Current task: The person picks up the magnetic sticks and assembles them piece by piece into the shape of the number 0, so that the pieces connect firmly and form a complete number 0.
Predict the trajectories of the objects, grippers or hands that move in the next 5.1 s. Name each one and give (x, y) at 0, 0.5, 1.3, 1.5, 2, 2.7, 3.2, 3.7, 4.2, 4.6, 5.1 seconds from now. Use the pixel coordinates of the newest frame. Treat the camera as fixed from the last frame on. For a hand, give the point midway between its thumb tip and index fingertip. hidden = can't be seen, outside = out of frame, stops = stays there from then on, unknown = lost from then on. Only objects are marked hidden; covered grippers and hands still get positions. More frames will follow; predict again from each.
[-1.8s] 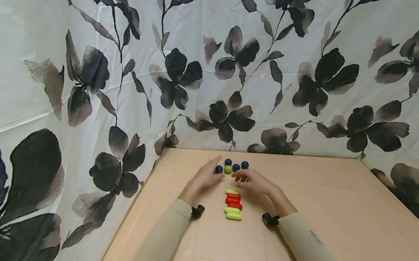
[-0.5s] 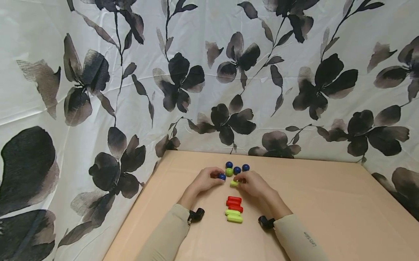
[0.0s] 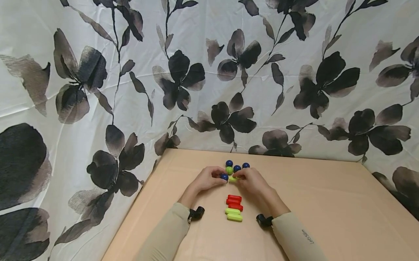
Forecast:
left hand: (225, 178) (226, 179) (225, 179) (225, 179) (227, 178) (225, 176) (222, 179) (228, 185) (237, 199) (237, 201) (236, 202)
right hand: (234, 181) (237, 177) (243, 173) (243, 176) stops

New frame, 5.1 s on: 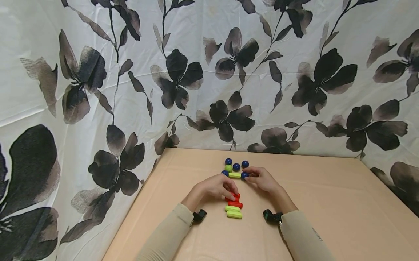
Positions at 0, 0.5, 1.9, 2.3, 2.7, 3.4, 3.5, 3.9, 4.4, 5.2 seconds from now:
red magnetic stick: (236, 195) (236, 192) (225, 181) (225, 182) stops
left hand: (236, 199) (236, 193) (228, 184) (227, 184) (227, 184) (225, 175) stops
right hand: (243, 175) (244, 175) (244, 175) (244, 175) (244, 175) (244, 175) (244, 175) (244, 175) (245, 170) (232, 190)

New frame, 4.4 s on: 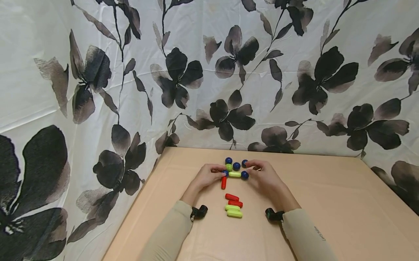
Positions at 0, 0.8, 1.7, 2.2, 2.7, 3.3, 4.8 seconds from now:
red magnetic stick: (232, 197) (232, 197) (232, 194) (233, 193) (234, 192) (239, 187) (248, 184)
right hand: (245, 168) (232, 188) (229, 197) (231, 196) (232, 193) (235, 189) (243, 185)

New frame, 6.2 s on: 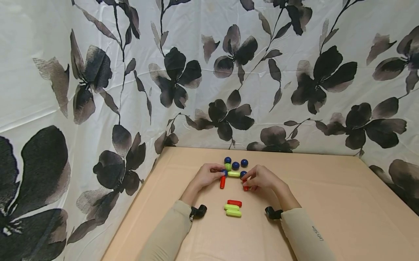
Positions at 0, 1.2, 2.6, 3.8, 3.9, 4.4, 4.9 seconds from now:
blue magnetic ball: (244, 163) (244, 163) (247, 165) (249, 167) (248, 168) (248, 173) (245, 183)
right hand: (242, 184) (244, 178) (245, 164) (245, 168) (245, 169) (244, 175) (243, 184)

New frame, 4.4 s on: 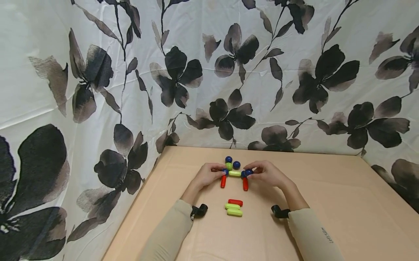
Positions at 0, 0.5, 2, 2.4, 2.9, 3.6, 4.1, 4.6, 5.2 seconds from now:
blue magnetic ball: (249, 173) (247, 182) (246, 193) stops
right hand: (245, 174) (244, 184) (242, 195) (242, 194) (241, 181) (244, 174) stops

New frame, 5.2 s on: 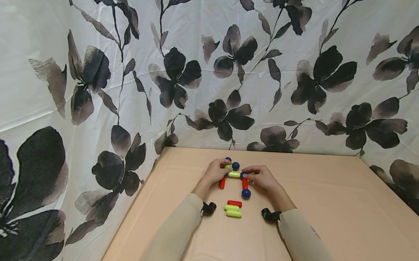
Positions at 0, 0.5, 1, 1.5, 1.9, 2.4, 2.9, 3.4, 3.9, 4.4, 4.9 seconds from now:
lime green magnetic ball: (228, 167) (228, 165) (226, 161) (223, 165) (222, 178) (220, 185) stops
left hand: (231, 167) (231, 166) (228, 161) (225, 165) (224, 178) (222, 188) (223, 192) (224, 194) (224, 193) (224, 190) (224, 168)

